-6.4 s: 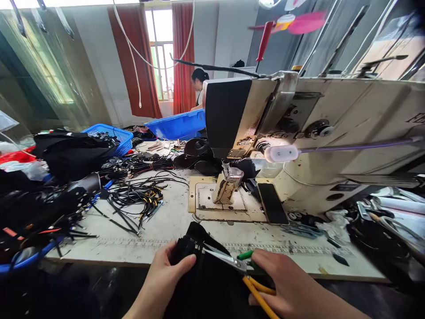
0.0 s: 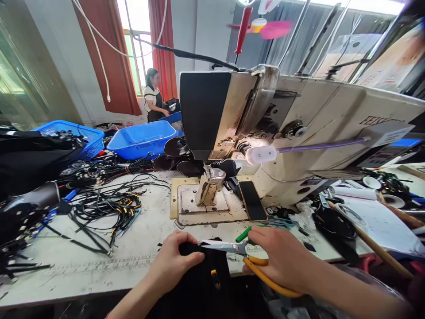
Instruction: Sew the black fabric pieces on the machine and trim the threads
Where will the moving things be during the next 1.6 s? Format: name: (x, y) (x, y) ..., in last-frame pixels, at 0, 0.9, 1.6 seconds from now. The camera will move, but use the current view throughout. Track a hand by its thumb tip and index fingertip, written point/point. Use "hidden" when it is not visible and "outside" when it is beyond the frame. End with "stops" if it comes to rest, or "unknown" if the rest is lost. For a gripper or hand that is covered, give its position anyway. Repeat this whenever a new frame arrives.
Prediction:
scissors with green and yellow handles: (236, 248) (229, 240) (246, 243)
left hand: (201, 254)/(197, 249) (201, 253)/(196, 248) (211, 255)/(205, 253)
right hand: (245, 264)/(256, 253) (241, 238)/(242, 238) (264, 249)/(263, 245)

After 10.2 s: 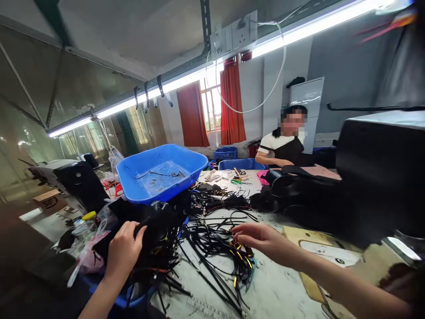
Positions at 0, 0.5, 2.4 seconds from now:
black fabric piece with glossy panel: (149, 229) outside outside
left hand: (144, 227)/(141, 229) outside outside

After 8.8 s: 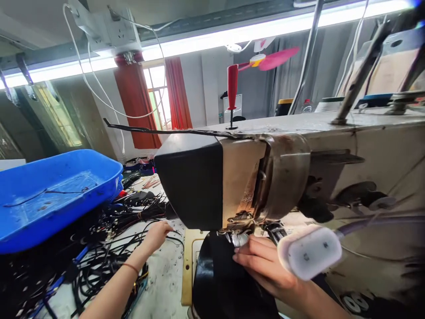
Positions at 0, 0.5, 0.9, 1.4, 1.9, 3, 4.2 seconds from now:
black fabric piece with glossy panel: (228, 282) (227, 276) (227, 281) (230, 277) (232, 273) (234, 267) (242, 272)
thin black strap: hidden (188, 242) (192, 249) (224, 240) (227, 241) hidden hidden
right hand: (245, 263)/(234, 259) (246, 264)/(235, 260) (246, 264)/(236, 261) (253, 260)/(240, 257) (248, 259)/(242, 261) (245, 259)/(239, 258) (256, 260)/(238, 244)

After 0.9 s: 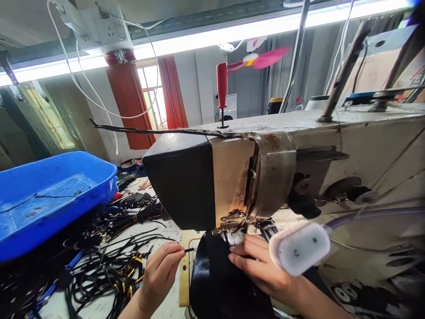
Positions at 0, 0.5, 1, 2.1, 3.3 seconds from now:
black fabric piece with glossy panel: (222, 280) (225, 276) (228, 272) (230, 266) (238, 270)
thin black strap: (188, 250) (219, 239) (223, 240) hidden hidden
left hand: (178, 253)/(184, 257) (215, 245)/(216, 246) (222, 240)/(222, 240) (220, 238)/(219, 241) (219, 253)/(230, 256)
right hand: (241, 262)/(231, 259) (248, 257)/(235, 256) (244, 256)/(238, 259) (240, 257)/(235, 256) (251, 257)/(234, 242)

